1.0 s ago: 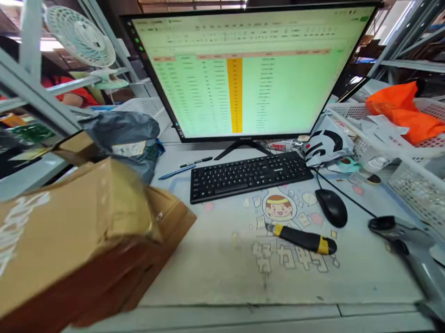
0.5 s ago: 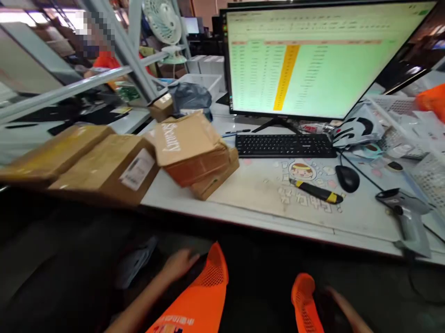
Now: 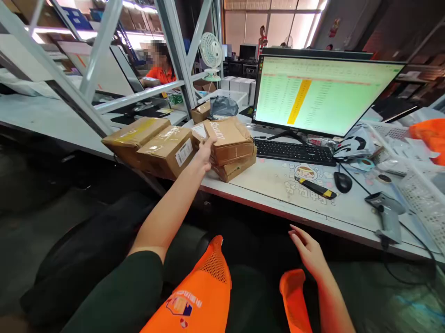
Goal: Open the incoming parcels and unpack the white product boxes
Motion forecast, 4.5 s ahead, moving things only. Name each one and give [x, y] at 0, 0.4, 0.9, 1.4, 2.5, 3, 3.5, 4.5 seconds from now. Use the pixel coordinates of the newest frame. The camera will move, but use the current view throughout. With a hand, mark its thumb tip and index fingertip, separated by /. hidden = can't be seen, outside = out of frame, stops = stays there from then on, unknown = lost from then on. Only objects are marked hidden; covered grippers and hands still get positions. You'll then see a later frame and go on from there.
taped brown Sbeauty parcel: [228, 141] [217, 135] [273, 193] [270, 219] [243, 153] [270, 158] [265, 162] [253, 179]
grey barcode scanner: [387, 213] [387, 213] [387, 213] [387, 213] [389, 209] [328, 203] [390, 204] [393, 211]
left hand: [216, 137]/[211, 138] [212, 154]/[211, 152] [233, 201]/[242, 206] [253, 183]/[258, 184] [243, 162]/[224, 144] [271, 173]/[256, 153] [253, 149]/[250, 142] unknown
right hand: [292, 234]/[289, 226] [281, 198]/[273, 196] [325, 177]/[287, 184] [301, 205]/[291, 204] [369, 211]/[370, 213] [305, 216]/[307, 204] [380, 202]/[388, 208] [286, 183]/[284, 167]

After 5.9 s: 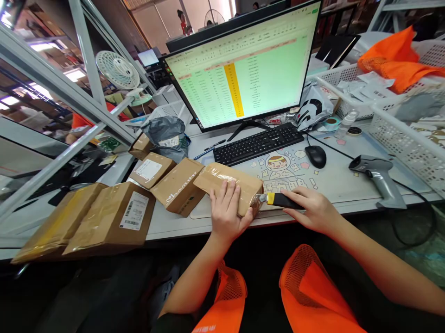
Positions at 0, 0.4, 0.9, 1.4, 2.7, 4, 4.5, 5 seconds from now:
taped brown Sbeauty parcel: [229, 188] [229, 190] [218, 194] [222, 198] [225, 193] [234, 196] [225, 194] [217, 194]
black and yellow utility knife: [282, 200] [284, 194] [310, 192] [276, 216] [308, 173] [256, 187] [328, 173] [290, 195]
left hand: [249, 207]/[241, 186] [247, 210]/[240, 189] [205, 214]/[199, 204] [233, 217]/[224, 197] [243, 215]/[231, 193] [255, 204]/[245, 195] [233, 215]/[231, 196] [234, 205]/[227, 190]
right hand: [286, 208]/[280, 192] [289, 199]/[284, 183] [309, 200]/[308, 186] [281, 221]/[272, 205] [308, 177]/[304, 163] [256, 188]/[267, 189] [323, 181]/[323, 174] [240, 208]/[229, 185]

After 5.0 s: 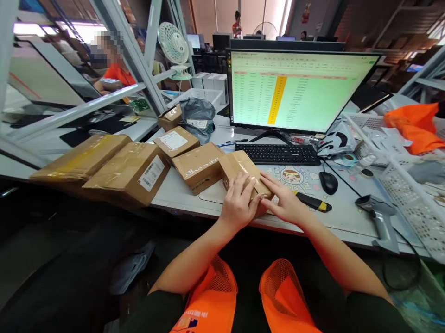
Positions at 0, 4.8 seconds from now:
left hand: [257, 196]/[256, 181] [237, 183]/[232, 176]

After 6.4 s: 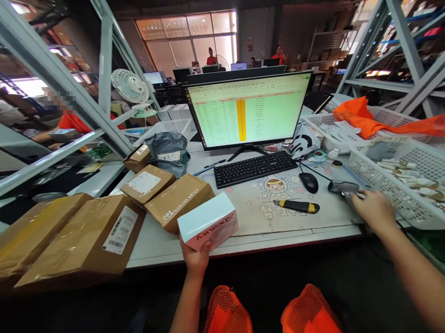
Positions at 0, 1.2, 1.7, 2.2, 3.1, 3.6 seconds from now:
white Sbeauty product box: [208, 222] hidden [196, 228] [199, 226] [205, 224] [205, 223]
right hand: [346, 190]/[351, 191] [272, 171]/[274, 167] [274, 167]/[278, 160] [272, 168]/[273, 166] [268, 175]/[271, 169] [269, 175]/[271, 169]

